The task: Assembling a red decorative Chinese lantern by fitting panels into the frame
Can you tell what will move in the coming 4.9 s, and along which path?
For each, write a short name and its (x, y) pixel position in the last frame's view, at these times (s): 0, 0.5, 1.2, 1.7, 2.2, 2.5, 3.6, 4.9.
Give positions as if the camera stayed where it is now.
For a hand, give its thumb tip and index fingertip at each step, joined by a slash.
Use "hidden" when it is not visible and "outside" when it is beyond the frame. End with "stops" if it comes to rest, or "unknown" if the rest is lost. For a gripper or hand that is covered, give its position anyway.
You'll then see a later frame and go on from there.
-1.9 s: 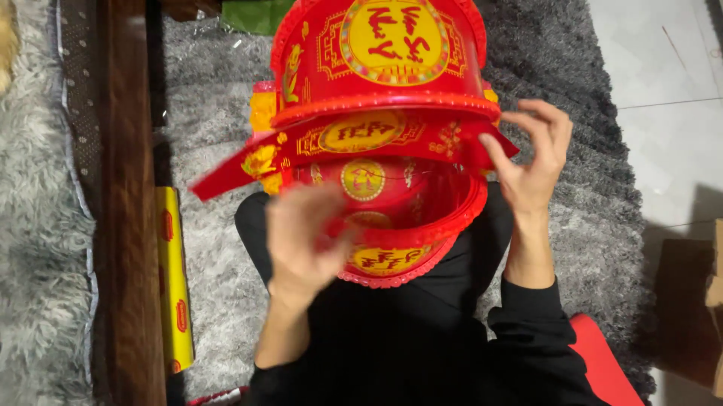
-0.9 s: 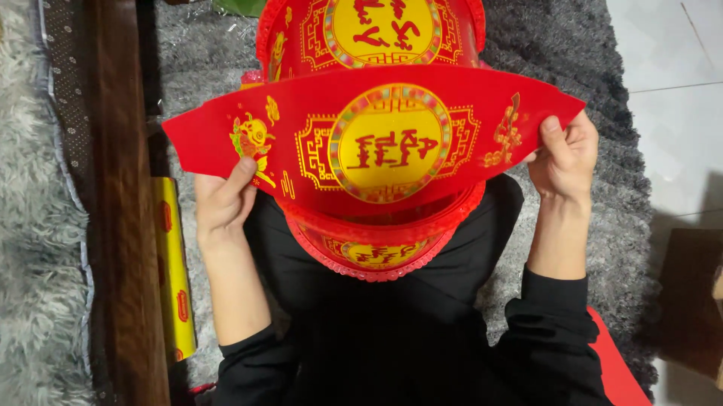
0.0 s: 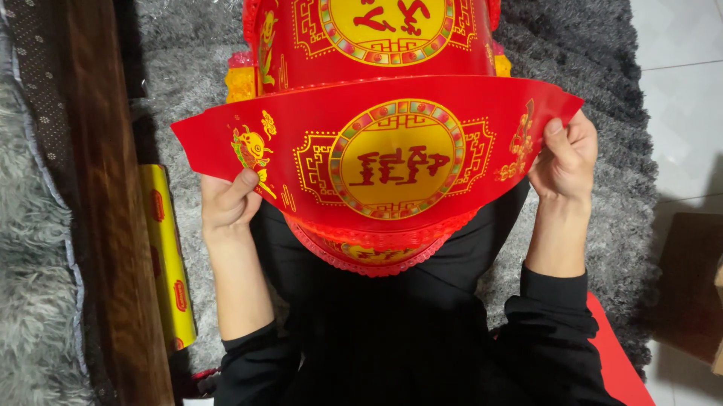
red lantern panel with yellow medallion: (393, 156) (392, 163) (387, 169) (391, 173) (383, 174) (390, 173) (391, 182) (390, 188)
round red Chinese lantern: (373, 81) (373, 81) (373, 81) (373, 81) (370, 103) (368, 101) (378, 106) (378, 116)
left hand: (254, 178)/(239, 130) (256, 179)/(240, 135) (264, 182)/(242, 133) (264, 184)/(244, 135) (143, 157)/(155, 132) (289, 128)/(269, 76) (337, 115)/(322, 139) (342, 130)/(332, 136)
right hand: (555, 127)/(544, 104) (543, 125)/(537, 109) (503, 149)/(523, 82) (471, 117)/(477, 92) (459, 108)/(466, 95) (463, 107)/(471, 95) (473, 115)/(473, 120) (458, 129)/(465, 138)

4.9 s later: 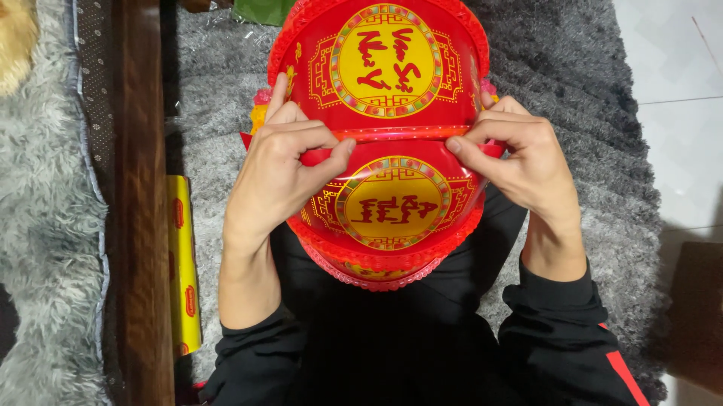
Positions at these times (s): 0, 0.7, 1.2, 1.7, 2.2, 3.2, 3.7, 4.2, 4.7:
red lantern panel with yellow medallion: (391, 200) (394, 182) (395, 176) (400, 172) (400, 178) (401, 205) (399, 211) (401, 213) (394, 209)
round red Chinese lantern: (378, 135) (377, 113) (379, 111) (379, 113) (381, 114) (383, 142) stops
left hand: (350, 148)/(341, 152) (364, 117)/(338, 103) (357, 104)/(331, 112) (364, 105)/(347, 110) (365, 115)/(352, 117) (350, 135)/(343, 153) (353, 138)/(327, 172) (359, 139)/(331, 177) (353, 142)/(329, 168)
right hand: (453, 149)/(459, 157) (477, 120)/(475, 124) (476, 115)/(477, 119) (485, 107)/(482, 119) (483, 112)/(480, 121) (492, 137)/(482, 169) (488, 144)/(484, 182) (482, 144)/(483, 185) (475, 142)/(478, 178)

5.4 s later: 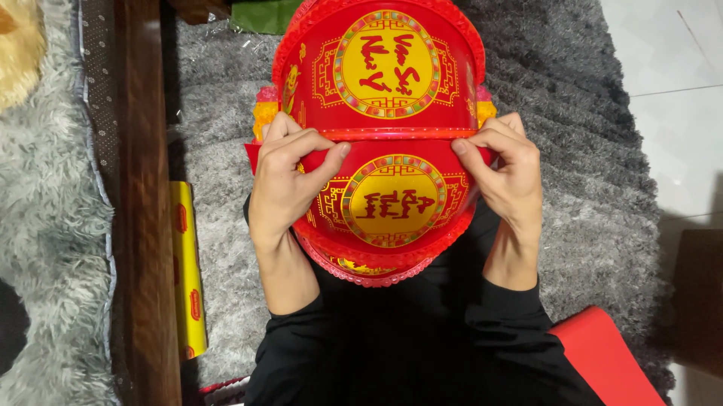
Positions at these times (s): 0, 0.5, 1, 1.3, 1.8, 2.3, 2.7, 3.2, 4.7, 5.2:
right hand: (455, 139)/(461, 152) (455, 146)/(459, 155) (456, 144)/(459, 154) (457, 141)/(459, 149) (459, 137)/(462, 146) (455, 145)/(475, 149) (464, 138)/(471, 148) (466, 139)/(472, 147) (472, 156)/(467, 145) (476, 155)/(472, 145)

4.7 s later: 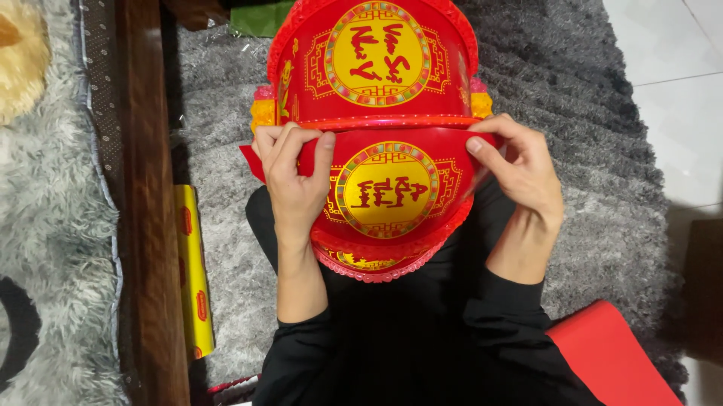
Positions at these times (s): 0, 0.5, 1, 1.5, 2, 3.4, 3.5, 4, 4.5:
left hand: (334, 130)/(328, 140) (334, 132)/(329, 142) (338, 126)/(329, 137) (338, 130)/(330, 137) (339, 131)/(313, 137) (338, 139)/(314, 145) (338, 140)/(314, 142) (340, 145)/(312, 135) (335, 148)/(303, 134)
right hand: (468, 146)/(463, 136) (472, 146)/(468, 135) (455, 139)/(454, 125) (445, 127)/(447, 126) (445, 128)/(451, 131) (448, 131)/(451, 136) (449, 129)/(450, 134) stops

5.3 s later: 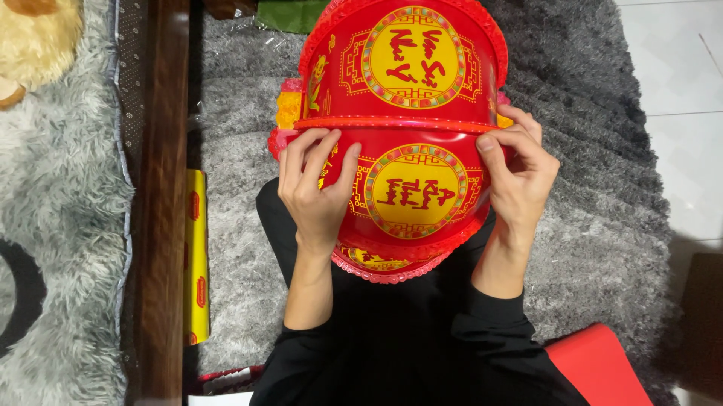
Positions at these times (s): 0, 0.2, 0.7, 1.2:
left hand: (356, 142)/(339, 130) (356, 142)/(339, 131) (416, 127)/(414, 104) (452, 130)/(451, 110)

